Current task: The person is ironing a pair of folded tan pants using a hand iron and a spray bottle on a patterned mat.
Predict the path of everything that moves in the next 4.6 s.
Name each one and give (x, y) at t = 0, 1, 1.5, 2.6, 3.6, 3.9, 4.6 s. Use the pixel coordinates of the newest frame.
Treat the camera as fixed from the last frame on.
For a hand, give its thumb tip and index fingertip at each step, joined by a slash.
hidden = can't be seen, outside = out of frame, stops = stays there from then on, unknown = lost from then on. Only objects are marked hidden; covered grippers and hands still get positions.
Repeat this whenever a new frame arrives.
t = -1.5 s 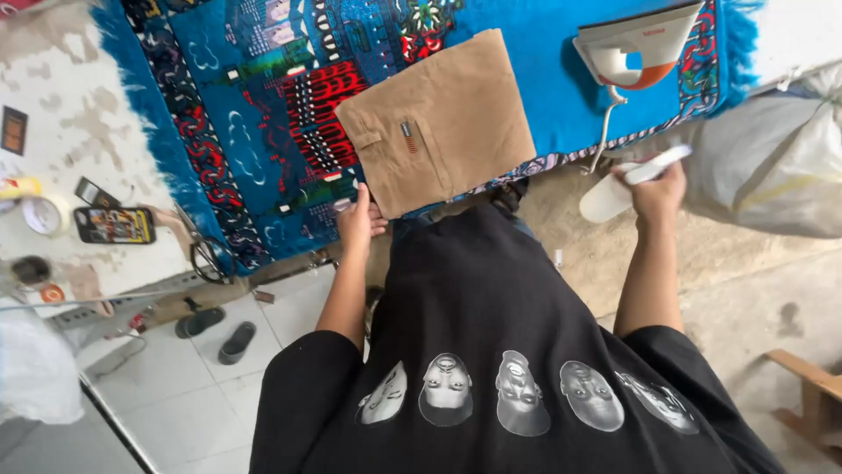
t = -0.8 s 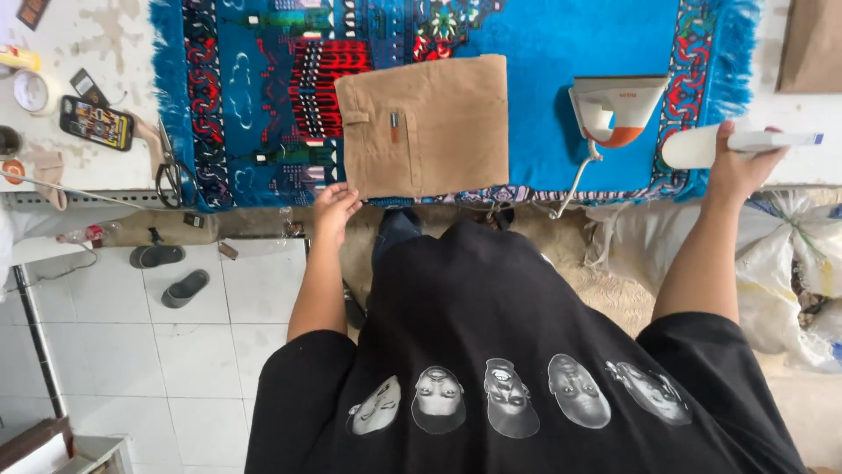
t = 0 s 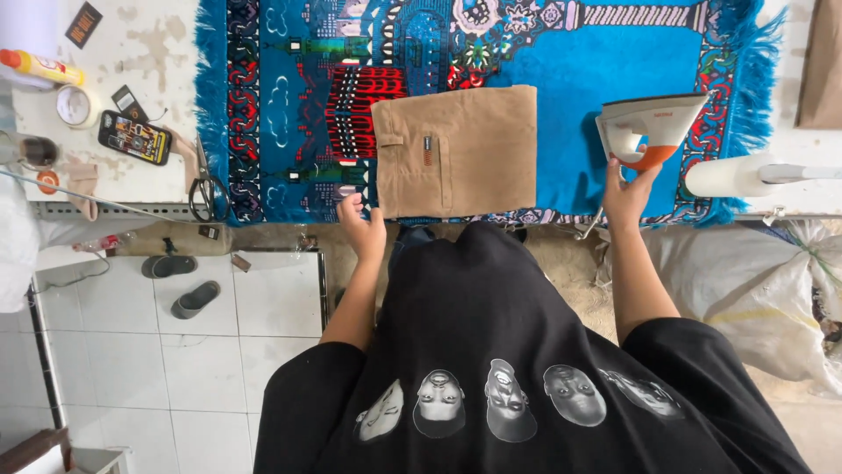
white and orange iron: (649, 129) (442, 148) (436, 107) (440, 120) (457, 154) (479, 121) (467, 115)
left hand: (373, 214)/(360, 196) (403, 190)/(394, 156) (394, 193)/(390, 159) (360, 170)/(360, 139) (382, 162)/(381, 124) (376, 156)/(378, 125) (374, 153)/(379, 123)
right hand: (612, 158)/(652, 146) (464, 163)/(478, 171) (462, 110)/(473, 118) (466, 124)/(479, 137) (470, 171)/(491, 180) (500, 129)/(513, 142) (490, 127)/(498, 141)

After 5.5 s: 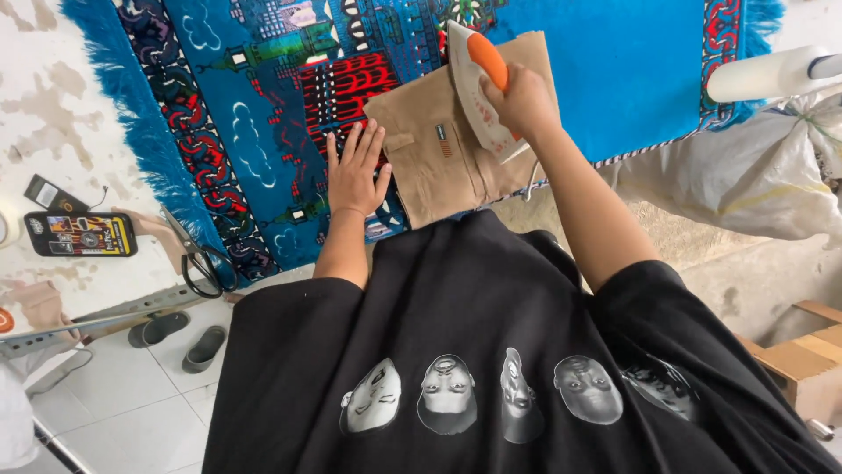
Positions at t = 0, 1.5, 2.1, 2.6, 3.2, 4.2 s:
white and orange iron: (484, 87) (518, 175) (506, 87) (528, 185) (535, 82) (565, 92)
right hand: (478, 85)/(500, 87) (521, 188)/(539, 195) (509, 77)/(522, 80) (539, 202)/(552, 203) (547, 74)/(559, 77) (578, 87)/(583, 85)

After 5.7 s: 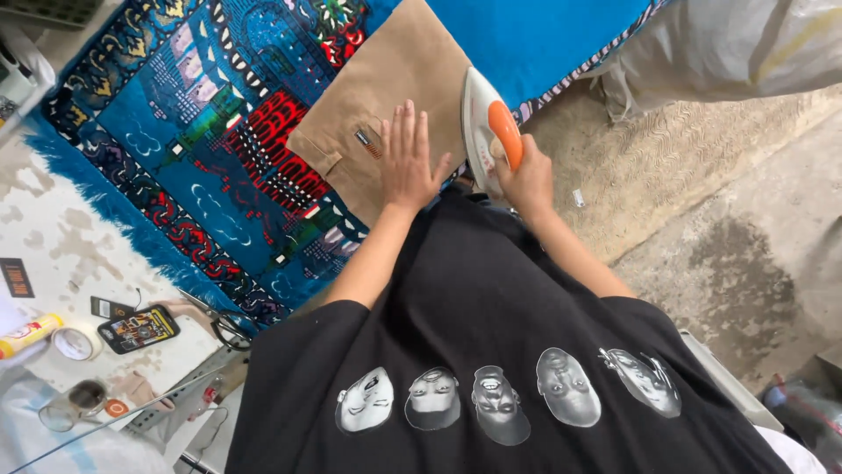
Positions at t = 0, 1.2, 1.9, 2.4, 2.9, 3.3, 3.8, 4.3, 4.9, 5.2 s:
white and orange iron: (491, 134) (495, 139) (546, 134) (504, 121) (473, 158) (497, 110) (474, 147) (483, 146) (480, 153) (482, 124)
left hand: (452, 151)/(425, 111) (443, 169)/(398, 129) (438, 162)/(398, 128) (431, 164)/(397, 130) (425, 166)/(397, 130) (425, 167)/(396, 131) (420, 167)/(404, 130) (429, 172)/(407, 132) stops
right hand: (502, 161)/(516, 152) (508, 165)/(520, 150) (551, 158)/(565, 151) (516, 142)/(531, 128) (490, 187)/(499, 169) (510, 122)/(526, 107) (480, 152)/(485, 153) (480, 149)/(501, 147) (478, 157)/(500, 160) (482, 115)/(510, 110)

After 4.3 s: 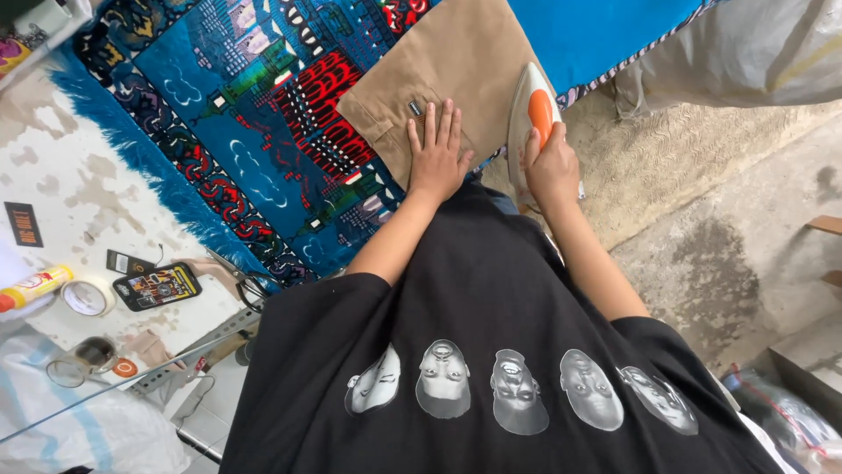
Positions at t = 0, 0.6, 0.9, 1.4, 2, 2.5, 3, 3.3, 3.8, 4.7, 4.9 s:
white and orange iron: (533, 129) (530, 136) (535, 107) (536, 132) (529, 143) (528, 131) (542, 91) (550, 109) (562, 130) (544, 79) (534, 72)
left hand: (474, 151)/(458, 110) (475, 155)/(459, 109) (475, 155)/(459, 108) (473, 155)/(459, 112) (472, 158)/(458, 112) (472, 158)/(458, 113) (471, 157)/(456, 114) (471, 158)/(456, 113) (471, 156)/(458, 114) (418, 171)/(387, 124) (417, 172)/(380, 125)
right hand: (532, 131)/(549, 132) (530, 139)/(547, 144) (539, 99)/(562, 96) (543, 130)/(557, 138) (534, 143)/(546, 151) (535, 133)/(544, 147) (560, 63)/(567, 85) (570, 91)/(573, 113) (588, 119)/(585, 138) (547, 52)/(563, 61) (540, 52)/(543, 69)

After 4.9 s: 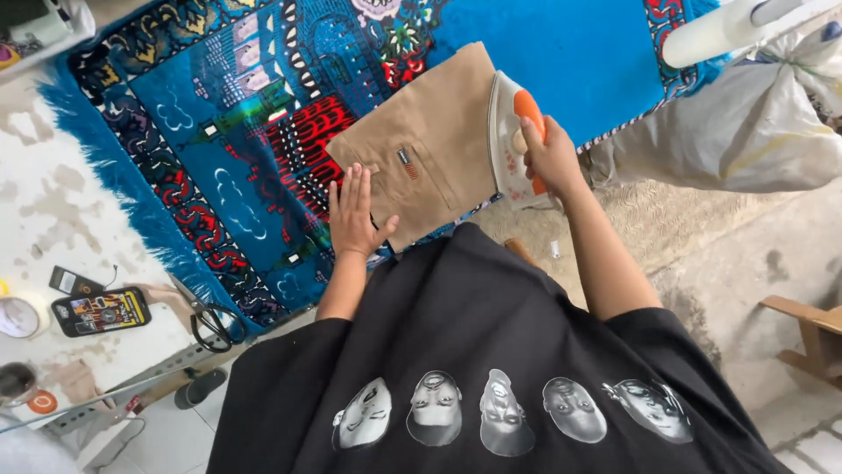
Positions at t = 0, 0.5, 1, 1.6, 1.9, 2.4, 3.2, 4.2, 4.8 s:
white and orange iron: (517, 137) (495, 128) (492, 140) (486, 75) (487, 149) (477, 92) (463, 95) (485, 148) (486, 116)
right hand: (523, 120)/(525, 136) (496, 109)/(502, 123) (498, 127)/(506, 149) (490, 41)/(496, 65) (486, 142)/(501, 161) (477, 68)/(486, 88) (457, 73)/(473, 94) (485, 139)/(499, 156) (489, 98)/(497, 120)

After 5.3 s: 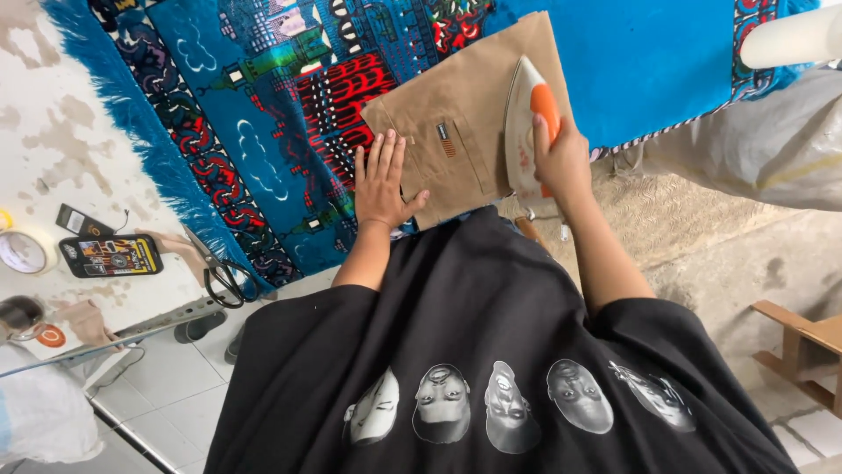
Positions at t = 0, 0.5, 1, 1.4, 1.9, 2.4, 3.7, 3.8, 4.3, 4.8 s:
white and orange iron: (531, 130) (536, 104) (533, 99) (525, 97) (530, 99) (506, 138) (525, 124) (531, 87) (523, 173) (533, 59)
right hand: (531, 119)/(544, 141) (545, 88)/(550, 115) (542, 84)/(549, 112) (532, 84)/(539, 109) (523, 87)/(543, 106) (507, 138)/(517, 151) (521, 125)/(545, 133) (528, 80)/(554, 94) (529, 185)/(543, 192) (538, 30)/(549, 57)

